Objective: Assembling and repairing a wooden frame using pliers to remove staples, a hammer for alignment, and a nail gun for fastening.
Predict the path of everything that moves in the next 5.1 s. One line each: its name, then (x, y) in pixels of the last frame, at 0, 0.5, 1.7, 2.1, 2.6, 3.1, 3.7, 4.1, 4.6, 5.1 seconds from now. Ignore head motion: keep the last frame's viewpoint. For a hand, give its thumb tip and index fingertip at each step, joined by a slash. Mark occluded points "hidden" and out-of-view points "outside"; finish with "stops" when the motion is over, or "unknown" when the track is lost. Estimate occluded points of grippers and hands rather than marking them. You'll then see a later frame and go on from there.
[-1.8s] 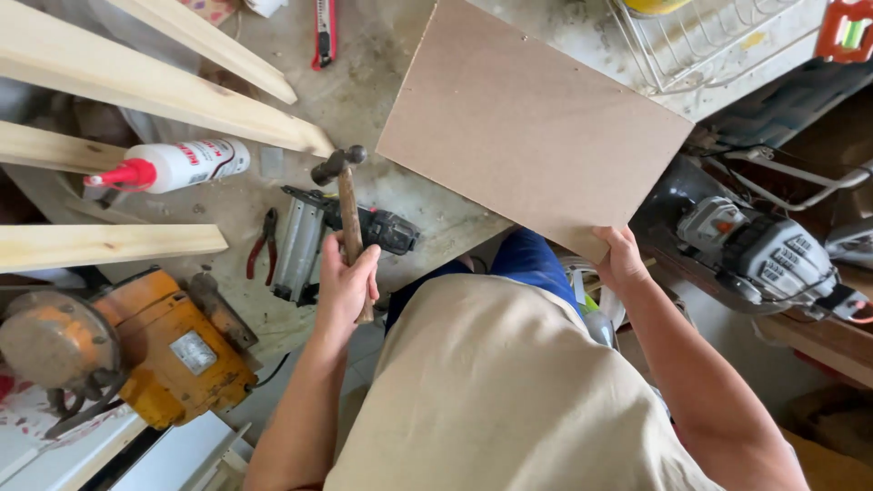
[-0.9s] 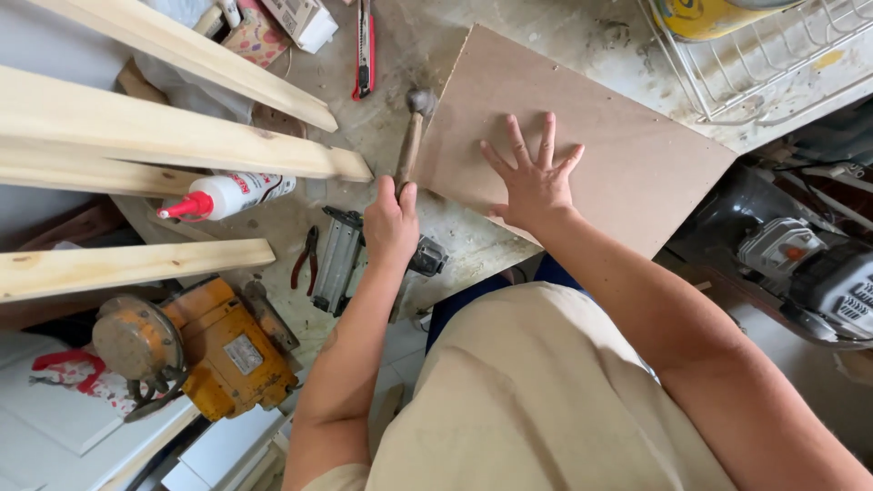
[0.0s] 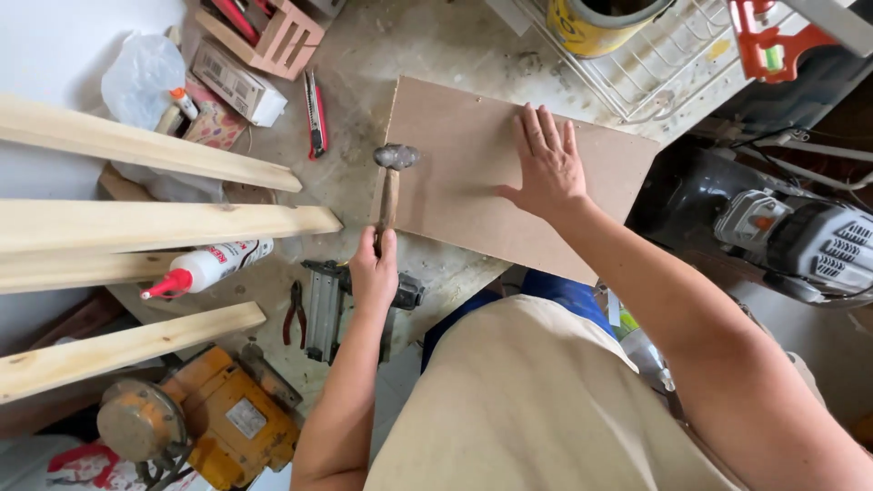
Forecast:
wooden-handled hammer: (389, 202) (479, 139) (458, 130) (448, 125) (522, 133) (534, 131) (474, 183) (400, 243) (343, 286) (330, 298)
wooden frame with backing board: (507, 177) (523, 174) (549, 159) (549, 159) (549, 159) (549, 159) (556, 167) (506, 187) (455, 199) (426, 193)
left hand: (391, 231)/(388, 236) (470, 179)/(459, 180) (450, 159)/(438, 172) (444, 155)/(426, 171) (509, 164)/(492, 170) (519, 155)/(496, 165) (465, 211)/(447, 227) (398, 267)/(397, 281) (347, 311)/(349, 314) (337, 322)/(332, 319)
right hand: (495, 195)/(514, 119) (492, 251)/(486, 172) (490, 250)/(485, 173) (499, 248)/(491, 175) (502, 255)/(481, 197) (501, 256)/(479, 200) (561, 245)/(587, 182) (530, 295)/(542, 233) (475, 284)/(459, 235) (431, 234)/(391, 213)

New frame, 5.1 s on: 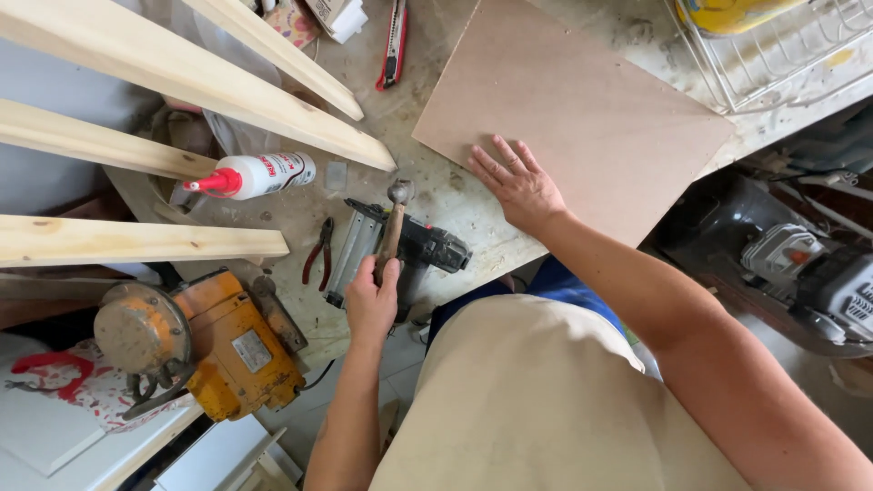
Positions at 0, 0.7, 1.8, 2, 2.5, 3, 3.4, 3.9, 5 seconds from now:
wooden-handled hammer: (393, 233) (336, 235) (334, 246) stops
wooden frame with backing board: (566, 125) (570, 114) (652, 143) (723, 223) (545, 310) (619, 289) (684, 267) (603, 258) (581, 150)
left hand: (396, 260)/(385, 259) (343, 262)/(326, 258) (470, 100)/(450, 96) (490, 154)/(497, 141) (451, 251)/(390, 217) (372, 154)/(372, 138) (514, 252)/(492, 227) (491, 277)/(455, 250) (337, 292)/(332, 293)
right hand: (500, 193)/(468, 161) (624, 220)/(695, 181) (657, 219)/(650, 189) (654, 228)/(645, 181) (600, 247)/(596, 192) (712, 195)/(713, 176) (700, 194)/(691, 176) (666, 226)/(684, 197) (709, 188)/(732, 160)

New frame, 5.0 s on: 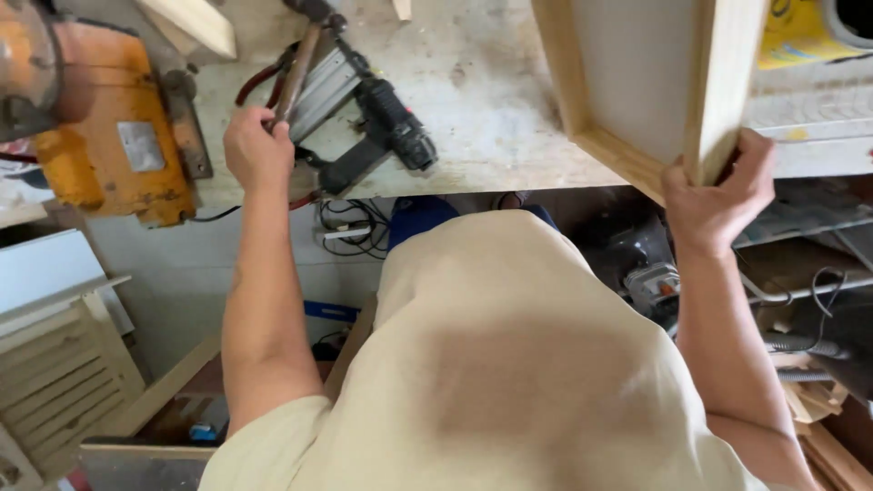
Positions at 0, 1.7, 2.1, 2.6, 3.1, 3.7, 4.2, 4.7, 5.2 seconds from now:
wooden frame with backing board: (644, 55) (613, 72) (639, 73) (626, 90) (623, 92) (621, 92) (617, 93) (613, 88) (610, 87)
red-handled pliers: (269, 78) hidden (356, 114) (544, 194) (549, 199) (546, 195) (549, 194) (539, 189) (545, 185)
left hand: (279, 122)/(273, 120) (240, 93)/(256, 98) (355, 175)/(361, 183) (520, 211)/(521, 207) (522, 217)/(522, 215) (517, 211)/(522, 210) (522, 210)/(516, 208) (522, 207)/(506, 202) (523, 203)/(507, 200)
right hand: (692, 169)/(728, 148) (668, 157)/(708, 135) (679, 158)/(718, 144) (658, 160)/(701, 135) (648, 158)/(692, 133) (641, 158)/(689, 133) (636, 160)/(683, 134) (633, 157)/(679, 131) (626, 162)/(677, 132)

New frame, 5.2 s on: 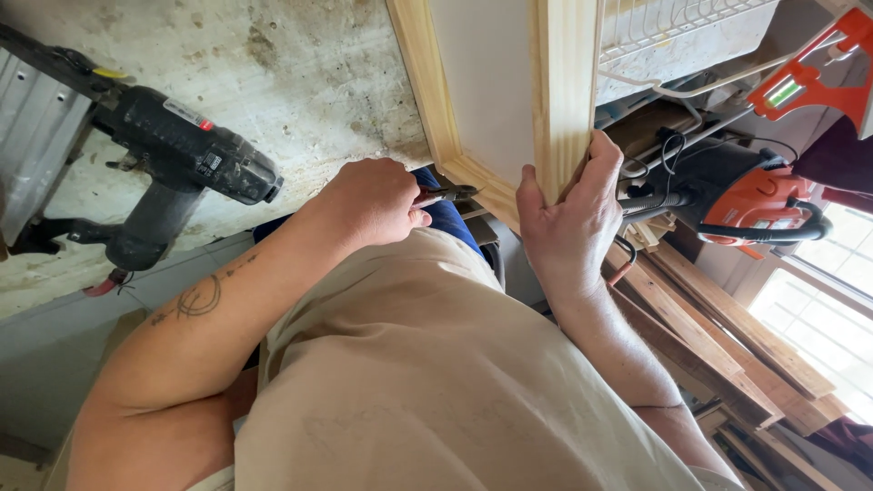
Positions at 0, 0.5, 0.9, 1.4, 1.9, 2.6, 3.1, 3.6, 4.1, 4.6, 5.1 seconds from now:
wooden frame with backing board: (494, 75) (483, 74) (488, 70) (498, 68) (500, 65) (518, 60) (512, 65) (507, 68) (507, 67) (498, 65) (508, 73)
left hand: (419, 219)/(397, 213) (424, 211)/(407, 208) (428, 219)/(400, 215) (433, 224)/(405, 217) (446, 234)/(419, 236) (438, 212)/(417, 212) (444, 212)/(426, 206) (443, 209)/(421, 204) (446, 215)/(423, 211) (434, 209)/(412, 212) (424, 222)/(404, 219)
right hand: (532, 173)/(586, 138) (519, 179)/(570, 146) (534, 171)/(588, 123) (547, 168)/(595, 119) (555, 163)/(598, 116) (569, 160)/(611, 119) (559, 164)/(603, 123) (553, 168)/(597, 128) (550, 167)/(595, 130) (547, 169)/(591, 131) (547, 163)/(599, 125)

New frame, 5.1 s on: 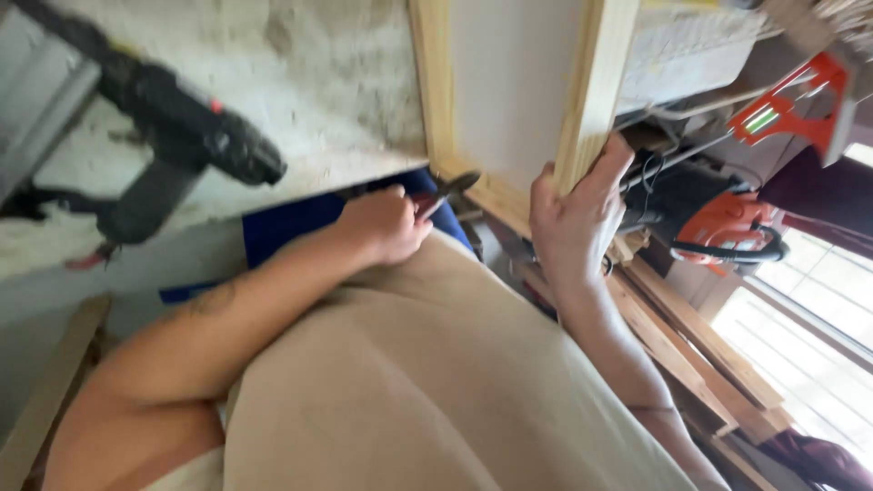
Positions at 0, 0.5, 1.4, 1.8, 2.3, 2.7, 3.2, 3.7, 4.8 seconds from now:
wooden frame with backing board: (518, 82) (512, 76) (509, 78) (507, 65) (501, 66) (501, 59) (514, 66) (512, 74) (481, 72)
red-handled pliers: (442, 194) (447, 194) (453, 193) (459, 195) (458, 203) (497, 244) (427, 187) (442, 203) (450, 190)
left hand: (426, 220)/(404, 217) (429, 223)/(414, 214) (439, 216)/(425, 190) (440, 228)/(430, 215) (434, 240)/(429, 217) (481, 265)/(476, 246) (398, 227)/(399, 209) (425, 227)/(424, 187) (440, 207)/(427, 220)
right hand: (550, 169)/(600, 136) (544, 172)/(592, 137) (541, 176)/(588, 143) (541, 170)/(592, 137) (538, 173)/(589, 139) (537, 176)/(589, 141) (545, 168)/(596, 138) (545, 170)/(591, 139) (520, 181)/(569, 147)

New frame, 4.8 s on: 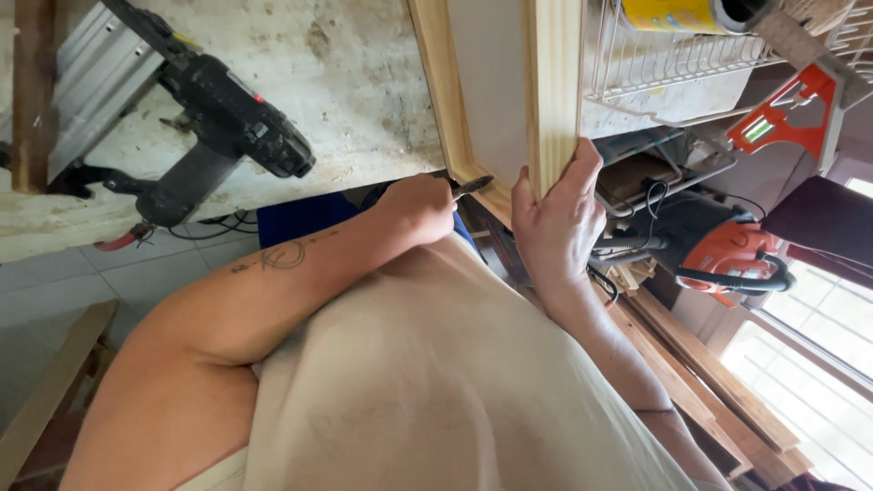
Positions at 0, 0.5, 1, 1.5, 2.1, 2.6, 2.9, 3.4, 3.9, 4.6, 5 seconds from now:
wooden frame with backing board: (498, 71) (504, 64) (506, 67) (511, 68) (516, 64) (522, 63) (516, 71) (514, 74) (502, 74) (488, 78) (493, 71)
red-handled pliers: (461, 190) (457, 182) (467, 179) (470, 188) (463, 189) (434, 180) (432, 180) (457, 190) (458, 193) (462, 194) (463, 184)
left hand: (452, 204)/(437, 217) (435, 188)/(433, 190) (457, 187)/(448, 178) (442, 197)/(453, 190) (438, 209)/(447, 201) (416, 199)/(416, 192) (418, 190)/(411, 182) (441, 197)/(428, 190) (440, 200)/(430, 210) (463, 211)/(448, 215) (440, 184)/(438, 181)
right hand: (530, 173)/(577, 142) (532, 168)/(582, 140) (539, 167)/(587, 140) (544, 163)/(590, 138) (549, 161)/(597, 136) (552, 157)/(601, 134) (542, 158)/(591, 135) (536, 159)/(588, 139) (522, 172)/(578, 144) (522, 170)/(574, 141) (529, 168)/(580, 139)

